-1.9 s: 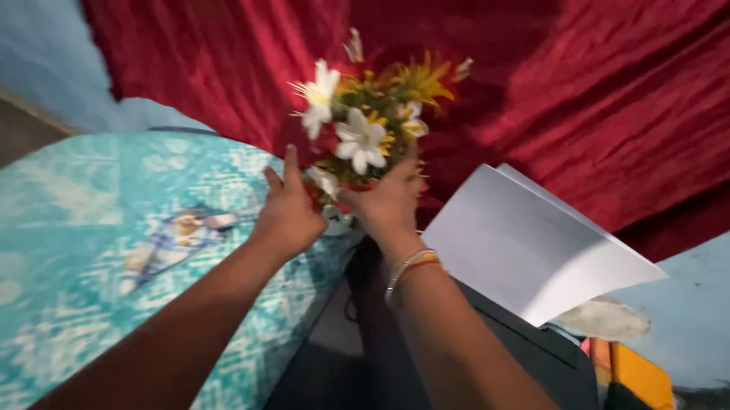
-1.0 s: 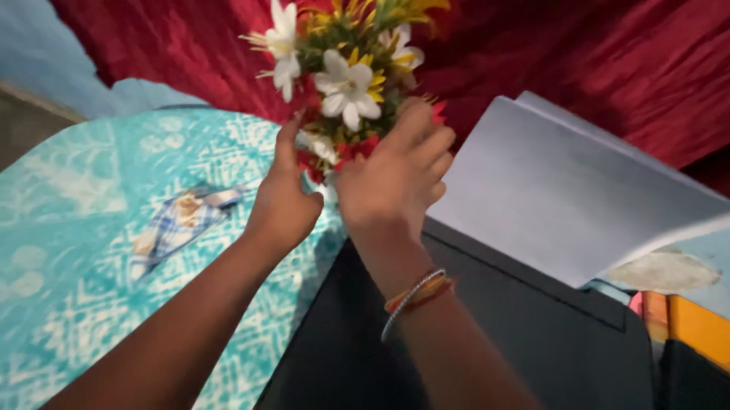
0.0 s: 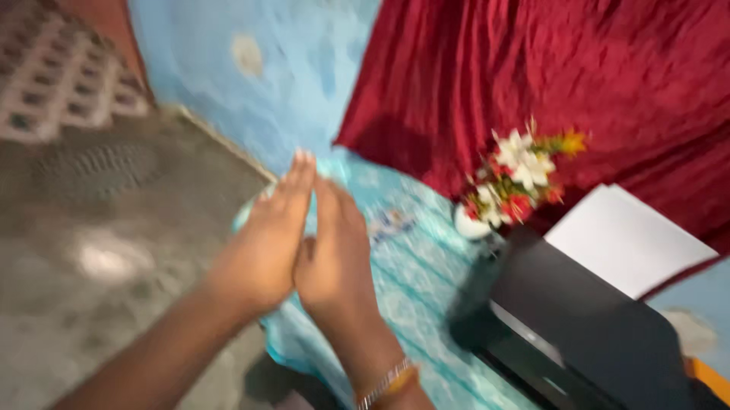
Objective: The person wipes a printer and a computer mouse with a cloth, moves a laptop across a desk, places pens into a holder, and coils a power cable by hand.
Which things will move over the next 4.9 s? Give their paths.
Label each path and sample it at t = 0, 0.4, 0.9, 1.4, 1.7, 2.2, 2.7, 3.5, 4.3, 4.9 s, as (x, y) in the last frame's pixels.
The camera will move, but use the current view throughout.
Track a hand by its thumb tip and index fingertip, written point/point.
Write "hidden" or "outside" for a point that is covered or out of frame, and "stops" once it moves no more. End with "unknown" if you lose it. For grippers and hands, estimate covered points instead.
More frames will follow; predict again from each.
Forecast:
blue and white checked cloth: (391, 222) (391, 222) (391, 222) (391, 222) (387, 225) (386, 219) (383, 237) (409, 264) (376, 217) (346, 181)
left hand: (306, 236)/(307, 157) (282, 239)/(301, 137) (474, 17)/outside (352, 218)/(369, 183) (338, 233)/(345, 211) (329, 228)/(337, 209) (316, 245)/(324, 225) (354, 238)/(362, 218) (355, 230)/(366, 212) (309, 188)/(314, 172)
right hand: (315, 238)/(316, 173) (291, 244)/(305, 162) (497, 35)/outside (358, 222)/(378, 192) (340, 241)/(366, 227) (356, 228)/(383, 212) (365, 245)/(379, 238) (390, 262)/(416, 252) (362, 206)/(371, 196) (342, 190)/(347, 184)

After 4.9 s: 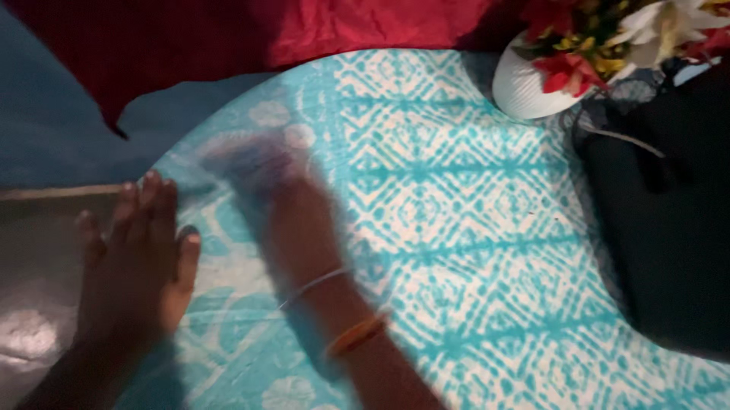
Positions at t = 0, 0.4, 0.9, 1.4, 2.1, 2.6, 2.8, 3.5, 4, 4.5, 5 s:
blue and white checked cloth: (257, 163) (196, 255) (215, 329) (436, 262) (665, 389) outside outside outside outside outside outside
left hand: (193, 241)/(167, 196) (160, 238)/(164, 199) (167, 263)/(172, 219) (361, 291)/(354, 246) (457, 361)/(450, 302) outside/(441, 391) outside/(440, 397) outside/(429, 406) outside outside outside
right hand: (270, 194)/(268, 171) (228, 255)/(222, 222) (245, 325)/(236, 291) (444, 314)/(431, 271) outside/(667, 391) outside outside outside outside outside outside

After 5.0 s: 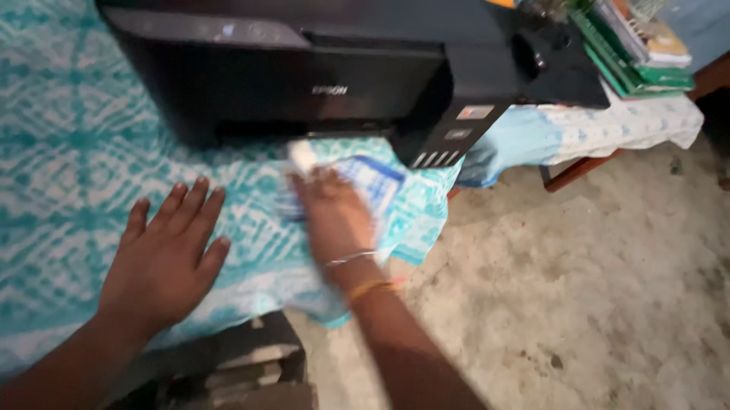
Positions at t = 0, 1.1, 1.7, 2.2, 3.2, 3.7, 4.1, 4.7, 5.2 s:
blue and white checked cloth: (344, 188) (269, 236) (128, 223) stops
brown wooden stool: (245, 387) (245, 387) (245, 387) outside (467, 406) (487, 305) (485, 278) (492, 270) (492, 270)
left hand: (221, 240)/(215, 188) (186, 246)/(185, 191) outside outside outside/(391, 395) (504, 291)/(449, 267) (500, 264)/(449, 249) (561, 158)/(582, 50) outside
right hand: (323, 199)/(317, 174) (229, 265)/(210, 218) outside/(141, 392) outside outside/(597, 408) (580, 306)/(607, 310) (573, 257)/(602, 242) (580, 145)/(642, 28) outside

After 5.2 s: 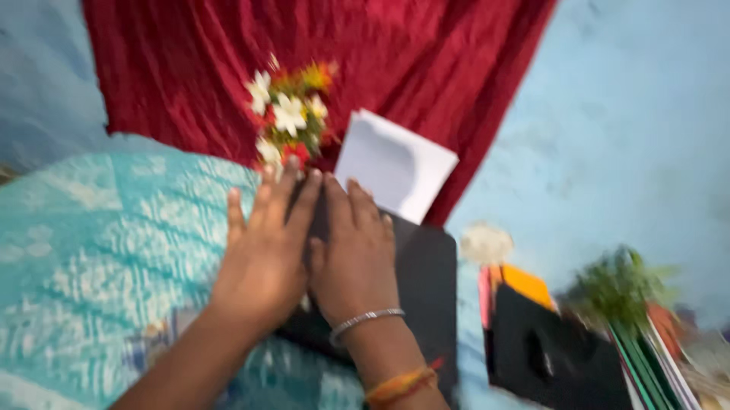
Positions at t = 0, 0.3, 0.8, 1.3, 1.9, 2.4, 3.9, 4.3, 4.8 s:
black Epson printer with paper: (411, 285) (411, 285) (339, 233) (344, 237) (365, 234) (370, 246) (359, 262) (401, 341) (393, 362)
left hand: (311, 249)/(309, 181) (305, 213)/(283, 166) (274, 189)/(254, 199) (267, 179)/(272, 207) (301, 194)/(315, 211) (287, 208)/(300, 222) (252, 237)/(264, 240) (229, 341)/(236, 334) outside
right hand: (316, 246)/(335, 181) (345, 210)/(372, 177) (395, 227)/(430, 217) (440, 229)/(453, 260) unknown

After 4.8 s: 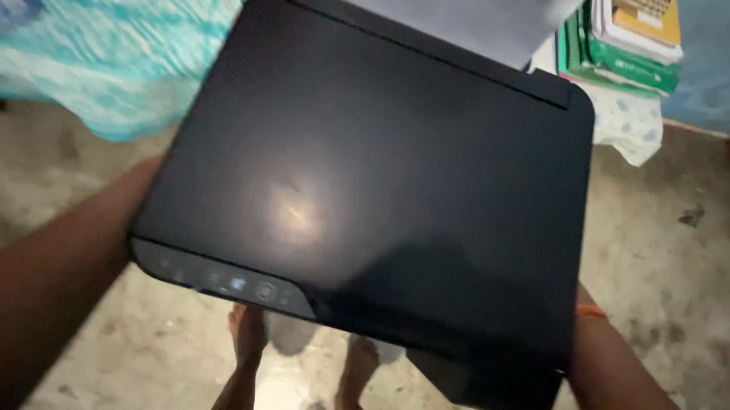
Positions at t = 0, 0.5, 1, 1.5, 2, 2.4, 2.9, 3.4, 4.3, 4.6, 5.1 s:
black Epson printer with paper: (376, 188) (372, 225) (396, 217) (358, 203) (365, 211) (331, 206) (353, 209) (400, 233) outside stops
left hand: (233, 324)/(234, 314) (262, 338)/(262, 328) (270, 351)/(271, 341) (279, 361)/(279, 351) (278, 346)/(279, 334) (285, 393)/(285, 388) (304, 390)/(300, 386) (246, 211)/(258, 211) unknown

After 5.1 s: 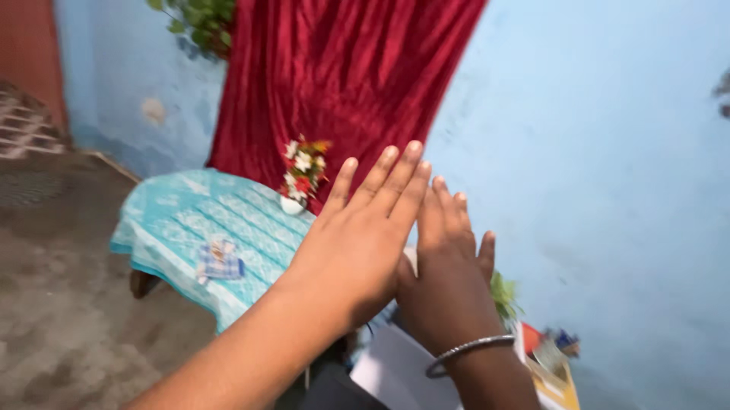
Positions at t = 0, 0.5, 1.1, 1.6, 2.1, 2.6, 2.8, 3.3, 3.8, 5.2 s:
bunch of black and white cables: (385, 277) (385, 277) (385, 277) (350, 249) (345, 249) (348, 233) (353, 236) (398, 255) (468, 299) (454, 394)
left hand: (391, 246)/(418, 164) (201, 125)/(211, 64) (265, 168)/(280, 142) (321, 237)/(324, 228) (346, 225)/(345, 246) (350, 194)/(353, 197) (362, 186)/(368, 186) (363, 162)/(369, 171) (390, 173)/(394, 185) (440, 309)/(452, 284)
right hand: (392, 259)/(432, 183) (208, 137)/(228, 78) (274, 176)/(288, 155) (322, 251)/(341, 253) (335, 252)/(335, 248) (344, 233)/(344, 231) (337, 214)/(359, 207) (350, 165)/(366, 137) (402, 180)/(405, 176) (455, 367)/(453, 362)

